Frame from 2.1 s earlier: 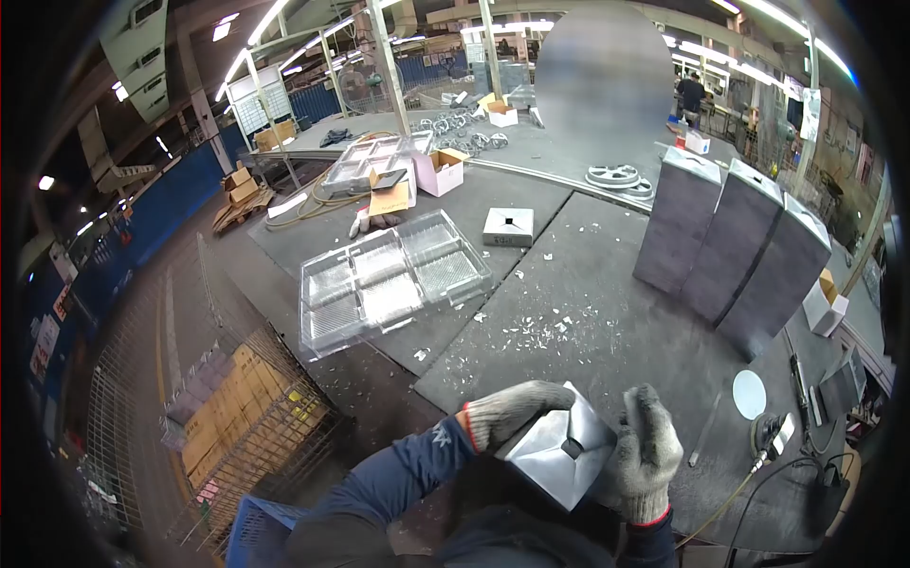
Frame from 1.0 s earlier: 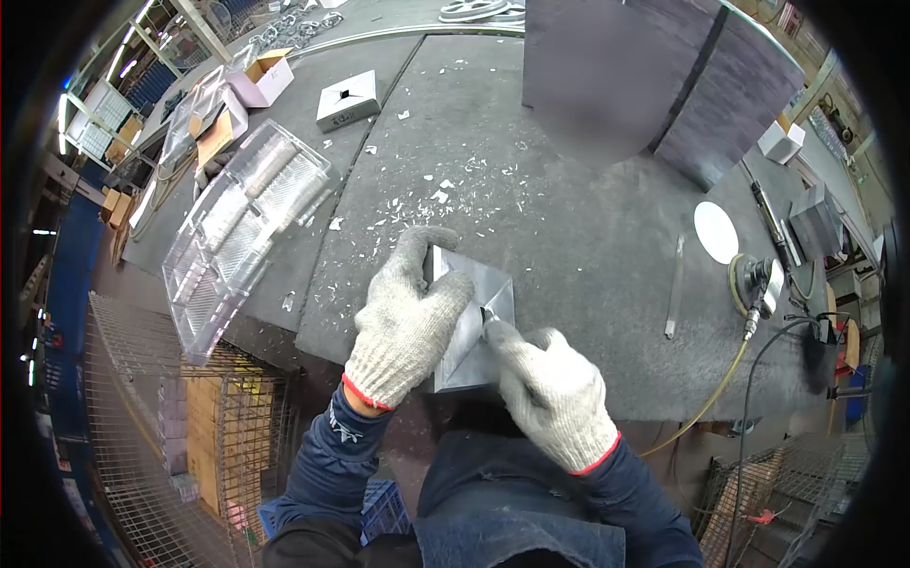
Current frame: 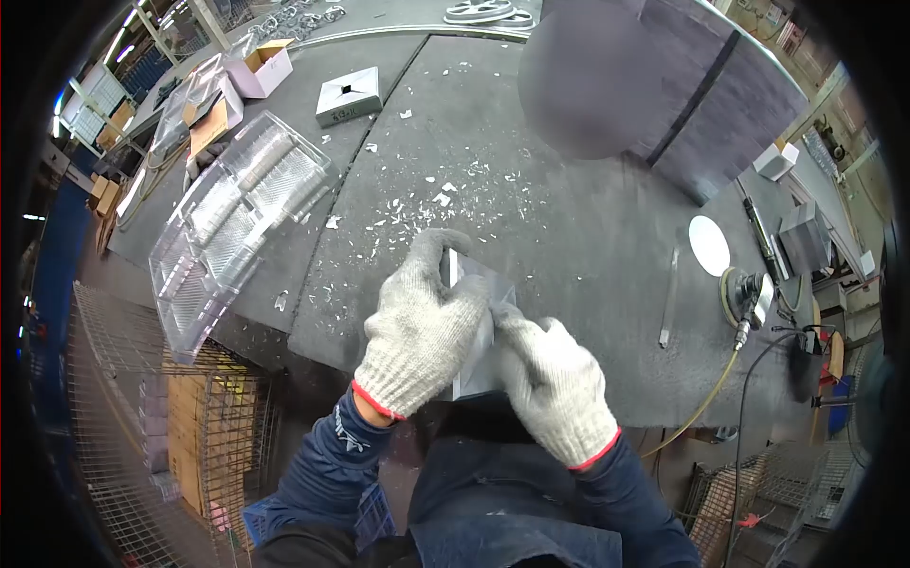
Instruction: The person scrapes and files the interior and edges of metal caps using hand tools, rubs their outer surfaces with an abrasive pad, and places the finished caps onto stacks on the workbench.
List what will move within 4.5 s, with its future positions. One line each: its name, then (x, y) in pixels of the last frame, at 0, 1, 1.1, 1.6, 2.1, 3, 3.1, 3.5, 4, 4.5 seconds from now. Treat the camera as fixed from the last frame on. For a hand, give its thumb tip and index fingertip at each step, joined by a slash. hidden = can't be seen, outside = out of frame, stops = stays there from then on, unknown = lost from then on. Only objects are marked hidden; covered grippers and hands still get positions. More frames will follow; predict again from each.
square silver metal cap with center hole: (481, 321) (470, 324) (471, 327) (468, 323) (488, 339) (525, 317) (528, 319) (528, 318) (522, 315) (534, 323)
small folded gray abrasive pad: (502, 307) (492, 332) (490, 356) (554, 351) (486, 411) (604, 333) (601, 323) (579, 312) (561, 370) (487, 389)
left hand: (471, 287)/(461, 255) (452, 288)/(444, 256) (448, 285)/(439, 252) (437, 322)/(407, 289) (456, 403)/(464, 330) (527, 400)/(525, 328) (493, 387)/(519, 317) (489, 371)/(523, 318) (525, 391)/(521, 324) (476, 354)/(524, 313)
right hand: (506, 359)/(500, 315) (506, 364)/(489, 329) (502, 390)/(486, 352) (550, 380)/(558, 327) (517, 433)/(495, 409) (610, 363)/(618, 325) (605, 355)/(613, 316) (599, 352)/(592, 314) (576, 404)/(575, 368) (506, 415)/(496, 385)

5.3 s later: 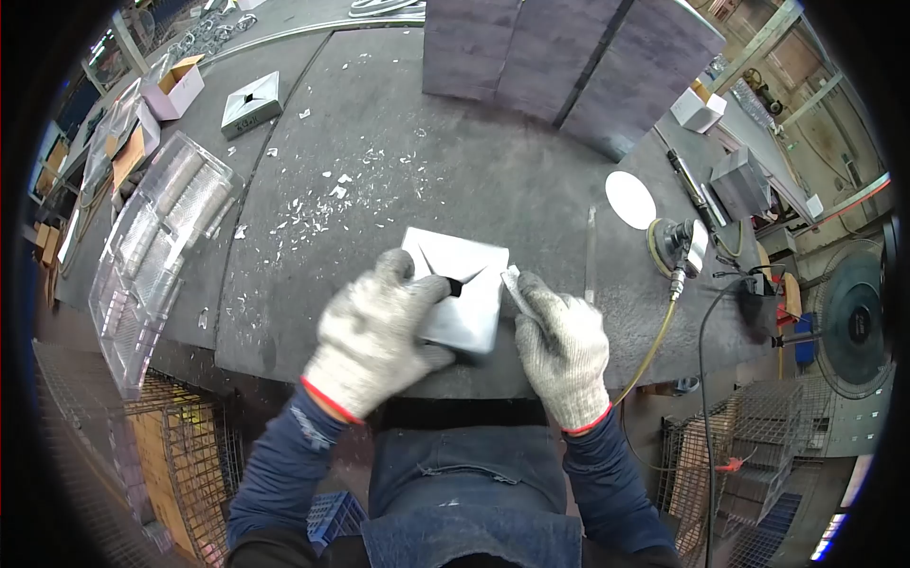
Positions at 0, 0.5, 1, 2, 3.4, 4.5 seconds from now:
square silver metal cap with center hole: (454, 290) (471, 287) (472, 288) (461, 285) (471, 279) (476, 276)
small folded gray abrasive pad: (516, 288) (425, 354) (423, 366) (428, 351) (534, 353) (536, 353)
left hand: (435, 348)/(439, 283) (423, 334)/(455, 285) (421, 328)/(456, 286) (425, 338)/(452, 289) (467, 311)/(450, 287) (494, 326)/(478, 272)
right hand: (527, 318)/(527, 276) (454, 387)/(436, 348) (452, 391)/(433, 358) (444, 390)/(435, 350) (544, 384)/(546, 348) (544, 382)/(548, 349)

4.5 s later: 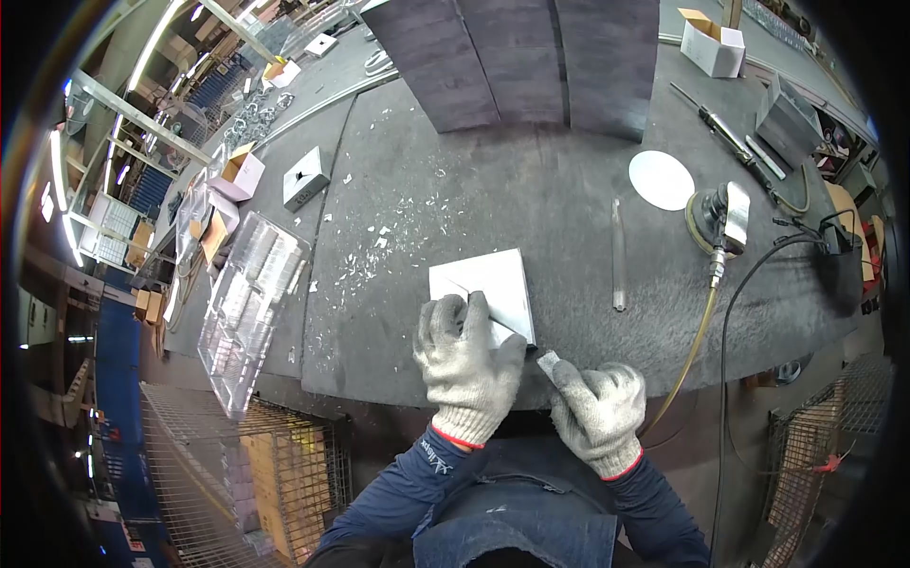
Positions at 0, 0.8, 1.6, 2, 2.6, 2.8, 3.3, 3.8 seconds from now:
square silver metal cap with center hole: (482, 298) (479, 303) (482, 303) (475, 285) (455, 277) (435, 267) (466, 280) (471, 281)
small folded gray abrasive pad: (549, 365) (548, 368) (533, 259) (524, 279) (490, 239) (475, 278) (477, 284) (486, 286)
left hand: (510, 341)/(478, 295) (493, 368)/(477, 307) (450, 320)/(422, 307) (426, 292)/(413, 274) (420, 326)/(410, 302) (386, 254)/(383, 242) (445, 210)/(441, 215) (449, 205)/(441, 209)
right hand: (566, 392)/(552, 361) (565, 398)/(549, 369) (541, 289)/(542, 255) (531, 303)/(534, 269) (498, 265)/(497, 234) (489, 306)/(487, 269) (512, 320)/(478, 278) (520, 326)/(490, 275)

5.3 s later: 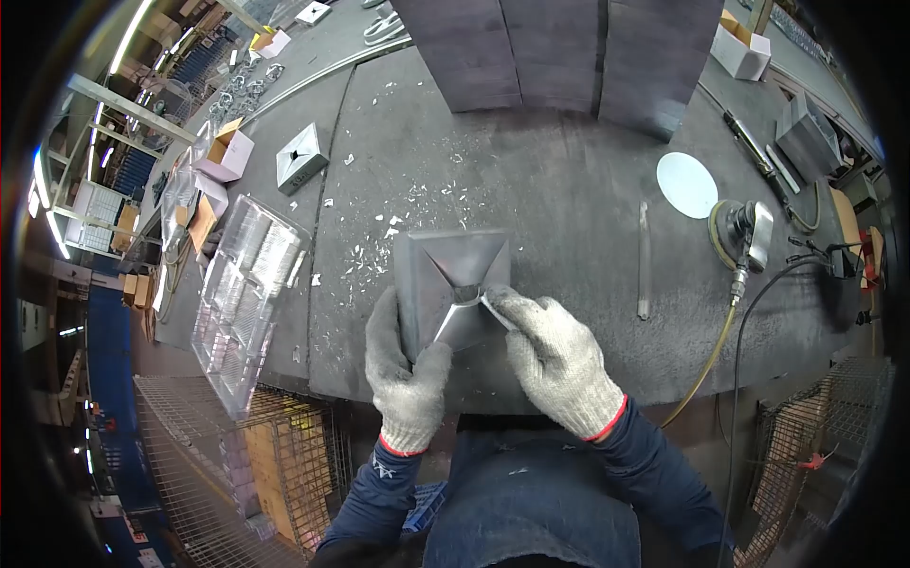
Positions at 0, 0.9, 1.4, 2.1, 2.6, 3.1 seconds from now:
square silver metal cap with center hole: (455, 294) (417, 239) outside outside outside outside
small folded gray abrasive pad: (495, 308) (569, 335) (578, 346) stops
left hand: (441, 348)/(393, 291) (341, 236)/(352, 206) outside outside outside outside
right hand: (515, 334)/(499, 295) (579, 359)/(568, 321) (593, 367)/(580, 333) (593, 368)/(581, 333) (588, 378)/(579, 338) (587, 376)/(579, 338)

